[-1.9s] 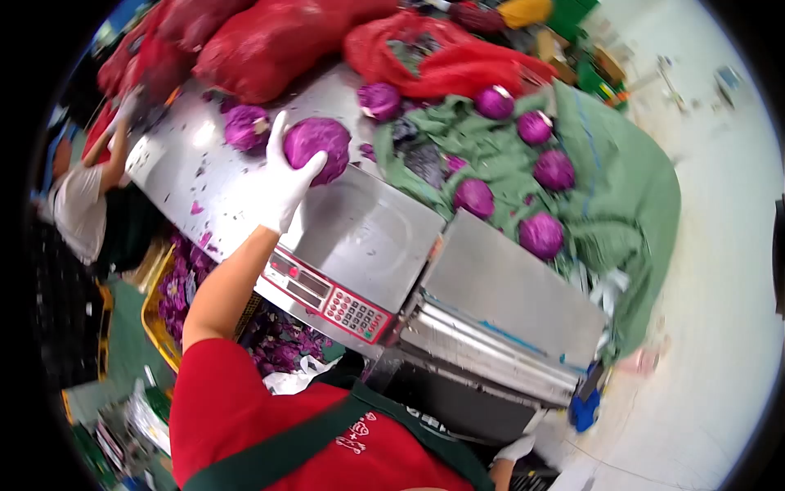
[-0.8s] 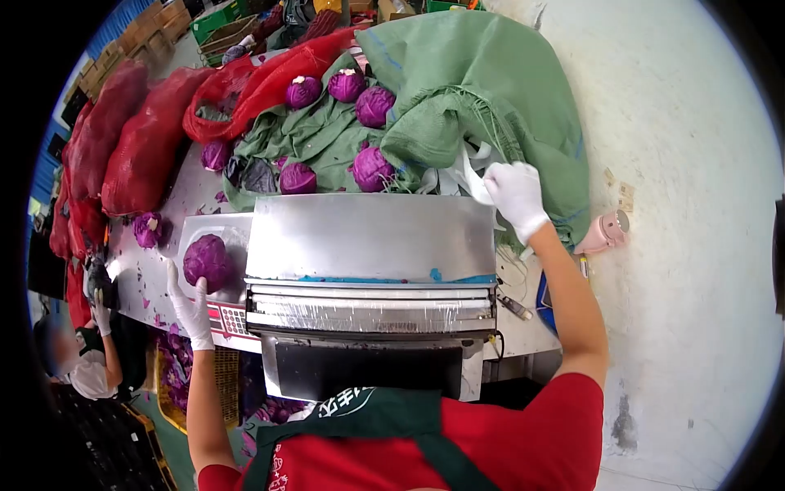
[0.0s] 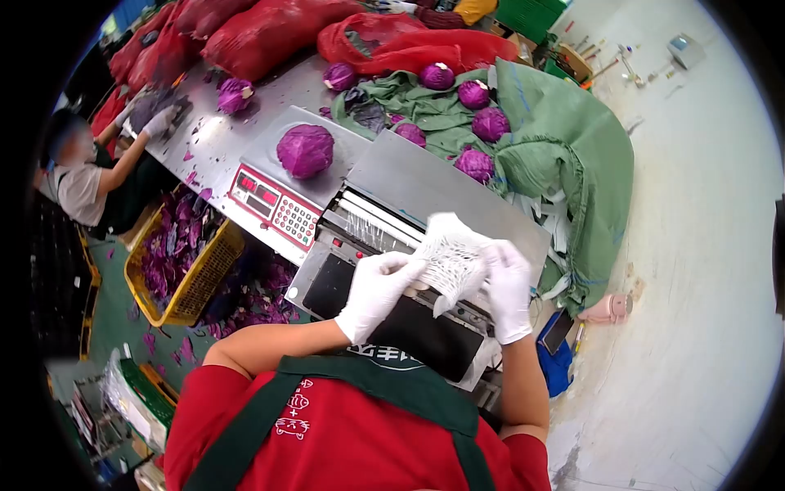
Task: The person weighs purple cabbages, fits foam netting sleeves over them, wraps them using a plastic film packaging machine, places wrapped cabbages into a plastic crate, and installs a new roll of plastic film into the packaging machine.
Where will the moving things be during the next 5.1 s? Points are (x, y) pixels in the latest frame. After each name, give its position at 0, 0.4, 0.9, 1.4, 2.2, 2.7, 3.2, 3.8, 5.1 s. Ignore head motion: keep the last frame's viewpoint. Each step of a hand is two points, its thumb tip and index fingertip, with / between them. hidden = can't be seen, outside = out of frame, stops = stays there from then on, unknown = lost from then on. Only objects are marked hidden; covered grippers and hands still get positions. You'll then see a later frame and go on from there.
purple cabbage: (305, 151) (305, 151) (305, 151) (305, 151) (305, 151) (263, 190) (263, 257) (473, 225) (469, 224)
white foam net sleeve: (450, 260) (400, 284) (329, 285) (293, 227) (319, 153) (280, 204) (271, 270) (470, 227) (469, 227)
left hand: (424, 263)/(426, 265) (369, 226)/(373, 217) (330, 208)/(328, 206) (295, 223)/(307, 222) (276, 157)/(272, 155) (237, 166)/(270, 172) (242, 198)/(262, 198) (463, 197)/(466, 192) (354, 214)/(381, 212)
right hand: (474, 251)/(469, 252) (403, 270)/(402, 273) (334, 212)/(333, 201) (332, 172)/(325, 174) (338, 129)/(343, 140) (295, 161)/(285, 164) (315, 236)/(324, 231) (508, 221)/(495, 204) (519, 306)/(509, 290)

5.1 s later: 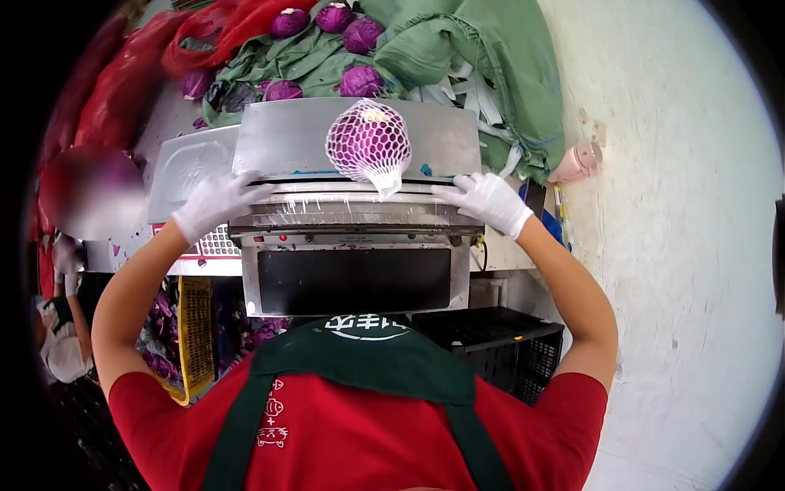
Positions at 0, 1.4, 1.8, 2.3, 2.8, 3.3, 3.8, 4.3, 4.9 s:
purple cabbage: (368, 144) (367, 140) (376, 134) (376, 134) (330, 97) (170, 165) (168, 172) stops
white foam net sleeve: (369, 146) (368, 140) (378, 136) (378, 136) (332, 94) (170, 163) (169, 171) stops
steel lid of the wrapping machine: (358, 140) (358, 140) (358, 140) (358, 140) (358, 140) (358, 140) (358, 140) (354, 136) (375, 64)
left hand: (248, 204)/(270, 186) (338, 163)/(345, 95) (295, 256)/(291, 227) (309, 243)/(280, 176) (298, 77)/(318, 76) (173, 163)/(147, 152) (173, 192)/(146, 163) (240, 182)/(232, 173) (236, 40)/(240, 38)
right hand: (464, 201)/(445, 190) (420, 143)/(400, 101) (450, 209)/(442, 166) (451, 314)/(440, 307) (472, 272)/(459, 261) (500, 191)/(494, 183) (486, 172)/(479, 176) (485, 191)/(473, 183) (376, 151)/(374, 120)

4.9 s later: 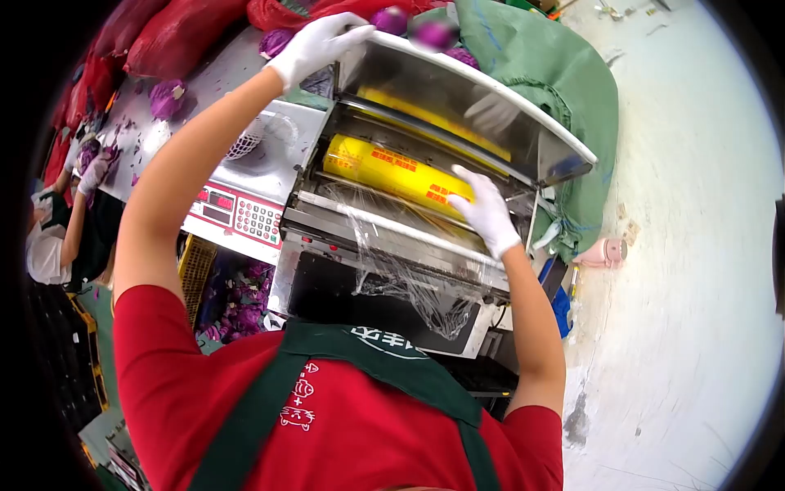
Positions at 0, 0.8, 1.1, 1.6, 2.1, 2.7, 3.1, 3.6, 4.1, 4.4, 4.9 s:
steel lid of the wrapping machine: (466, 104) (450, 92) (450, 92) (450, 92) (450, 92) (450, 92) (450, 92) (450, 92) (450, 92) hidden hidden
thin yellow film roll: (399, 176) (537, 77) (673, 125) (606, 319) (582, 325) outside (194, 476) (188, 466) (188, 466) hidden hidden
plastic-wrapped roll insert: hidden (427, 183) (437, 160) (431, 202) hidden hidden hidden hidden hidden hidden hidden
left hand: (368, 30)/(367, 28) (335, 104)/(339, 96) (430, 146)/(421, 140) (420, 147)/(414, 145) (550, 434)/(548, 421) outside outside outside (444, 480)/(453, 481) (452, 468)/(455, 464) (457, 454)/(457, 446)
right hand: (454, 200)/(462, 169) (487, 108)/(523, 70) unknown

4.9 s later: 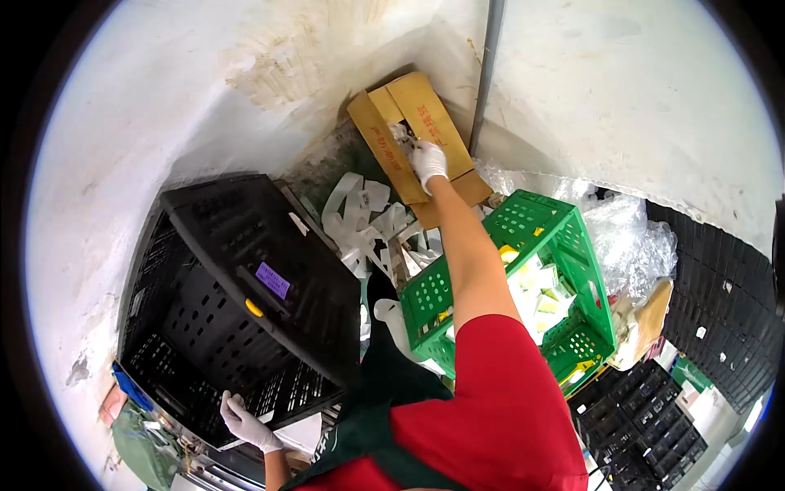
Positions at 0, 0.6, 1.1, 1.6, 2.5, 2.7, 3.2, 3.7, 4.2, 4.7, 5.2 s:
thick yellow film roll: hidden hidden (400, 133) (400, 133) (383, 108) (388, 108) (405, 65) hidden hidden outside outside
clear plastic wrapper: hidden hidden (400, 133) (400, 133) hidden hidden (415, 64) hidden hidden outside outside
left hand: (228, 399)/(227, 392) (229, 398)/(230, 392) (230, 397)/(232, 391) (229, 394)/(233, 389) (230, 396)/(232, 392) (229, 397)/(232, 392) (229, 396)/(231, 390) outside/(197, 474) outside outside outside
right hand: (415, 153)/(415, 150) (420, 149)/(421, 147) (471, 139)/(468, 112) (429, 109)/(429, 104) (381, 110)/(388, 99) (390, 109)/(393, 106) (445, 57)/(452, 62) unknown

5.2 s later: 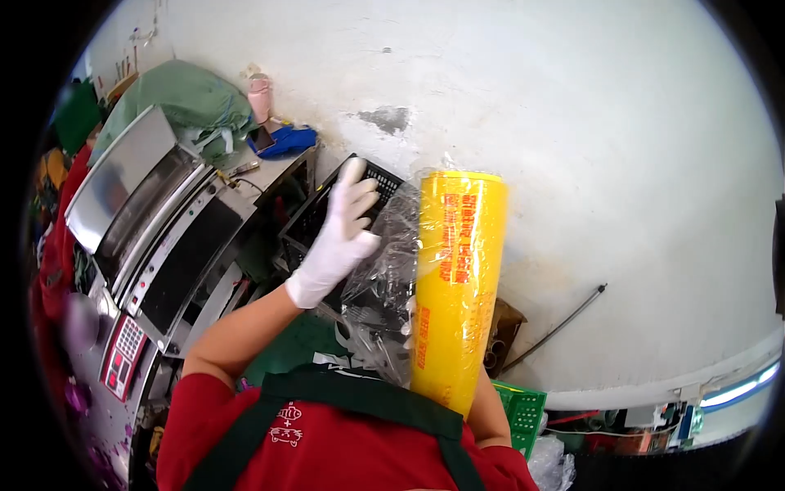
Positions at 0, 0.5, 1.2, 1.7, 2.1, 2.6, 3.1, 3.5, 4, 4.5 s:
thick yellow film roll: (456, 288) (358, 297) (328, 305) (349, 294) (349, 251) (269, 153) (348, 287) (324, 311) (336, 314) (373, 302)
clear plastic wrapper: (392, 282) (399, 253) (416, 307) (427, 314) (434, 312) (459, 339) (535, 282) (382, 269) (384, 229) (378, 261)
left hand: (365, 211)/(357, 175) (393, 204)/(407, 217) (374, 305)/(384, 294) (311, 216)/(308, 172) (322, 197)/(323, 140) unknown
right hand: (463, 293)/(423, 287) (386, 298)/(356, 303) (356, 298)/(332, 305) (379, 284)/(350, 290) (399, 268)/(398, 243) (510, 342)/(511, 338) (567, 252)/(562, 233) (421, 307)/(414, 263) (396, 276)/(401, 243) (504, 298)/(499, 264)

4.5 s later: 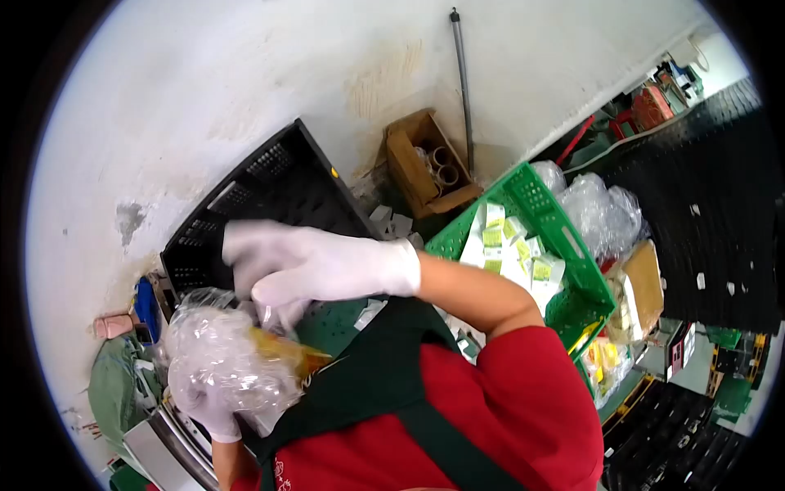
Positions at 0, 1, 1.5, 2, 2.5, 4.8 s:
thick yellow film roll: (280, 356) (279, 280) (196, 380) outside outside (205, 426)
clear plastic wrapper: (231, 356) (421, 157) (344, 161) hidden hidden hidden
left hand: (217, 373)/(191, 356) (207, 272)/(189, 280) (173, 436)/(160, 426) unknown
right hand: (267, 341)/(224, 302) (407, 149)/(418, 142) (325, 113)/(314, 114) outside outside/(269, 486) (186, 413)/(207, 414)

